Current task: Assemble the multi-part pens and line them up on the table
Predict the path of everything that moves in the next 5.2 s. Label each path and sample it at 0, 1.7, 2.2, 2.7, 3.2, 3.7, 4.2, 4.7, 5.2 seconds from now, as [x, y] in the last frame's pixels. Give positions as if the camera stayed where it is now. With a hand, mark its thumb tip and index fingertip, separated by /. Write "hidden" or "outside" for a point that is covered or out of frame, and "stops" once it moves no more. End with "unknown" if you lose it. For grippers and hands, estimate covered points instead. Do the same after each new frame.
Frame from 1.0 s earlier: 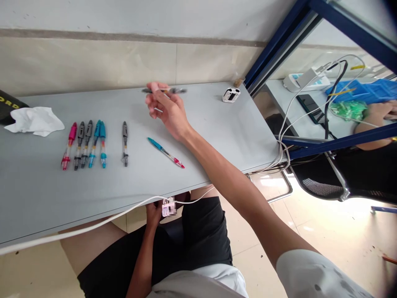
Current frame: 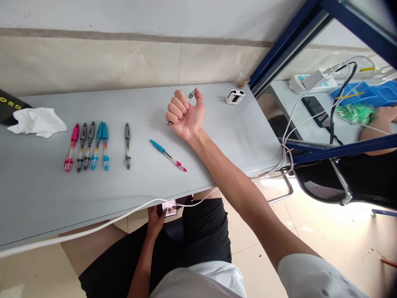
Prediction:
gray gel pen: [182, 107] [183, 105] [176, 106] [134, 118] [129, 141] [125, 143] [119, 137] [119, 137] hidden
gray gel pen: [127, 146] [127, 146] [127, 146] [127, 146] [127, 146] [116, 150] hidden hidden hidden
teal pen with pink clicker: [169, 156] [169, 156] [169, 156] [169, 156] [169, 156] [169, 156] [164, 110] [170, 105] [170, 110]
left hand: [165, 208]/[162, 202] [139, 234]/[135, 237] [161, 126]/[161, 132] [134, 118]/[136, 117] [127, 123]/[130, 115] [136, 127]/[142, 121] [123, 131]/[134, 124] [133, 123]/[137, 111] [160, 88]/[167, 89]
right hand: [201, 80]/[185, 104] [202, 80]/[188, 105] [171, 81]/[180, 109] [137, 108]/[137, 120] [131, 170]/[126, 139] [156, 156]/[159, 137] [157, 88]/[157, 103] [165, 84]/[166, 99] [156, 92]/[167, 108]

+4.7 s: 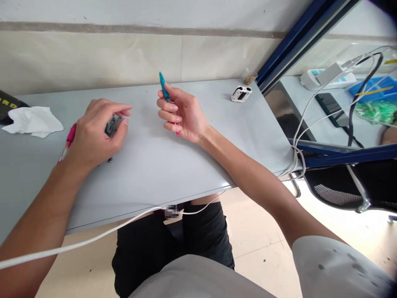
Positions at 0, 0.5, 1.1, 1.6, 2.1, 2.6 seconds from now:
teal pen with pink clicker: [169, 103] [169, 108] [158, 106] stops
left hand: [130, 124]/[134, 110] [157, 84]/[166, 86] [141, 91]/[144, 109] [155, 101]/[149, 99] [135, 86]/[133, 98] [127, 84]/[127, 98]
right hand: [163, 80]/[165, 97] [153, 89]/[166, 107] [154, 106]/[161, 112] [159, 104]/[160, 111] [159, 104]/[157, 107] [160, 104]/[158, 107]

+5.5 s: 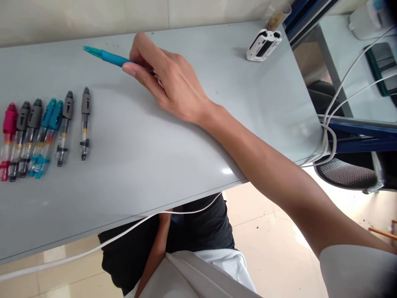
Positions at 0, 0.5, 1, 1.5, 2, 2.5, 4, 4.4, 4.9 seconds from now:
teal pen with pink clicker: [138, 67] [137, 67] [138, 67] [140, 78] [121, 31] [195, 52] [171, 56] [107, 55] [117, 122]
right hand: [126, 59]/[143, 76] [123, 59]/[140, 78] [125, 66]/[135, 74] [122, 78]/[139, 89] outside/[146, 14] outside/[206, 33] outside/[193, 51] [130, 21]/[115, 55] [104, 135]/[104, 123]

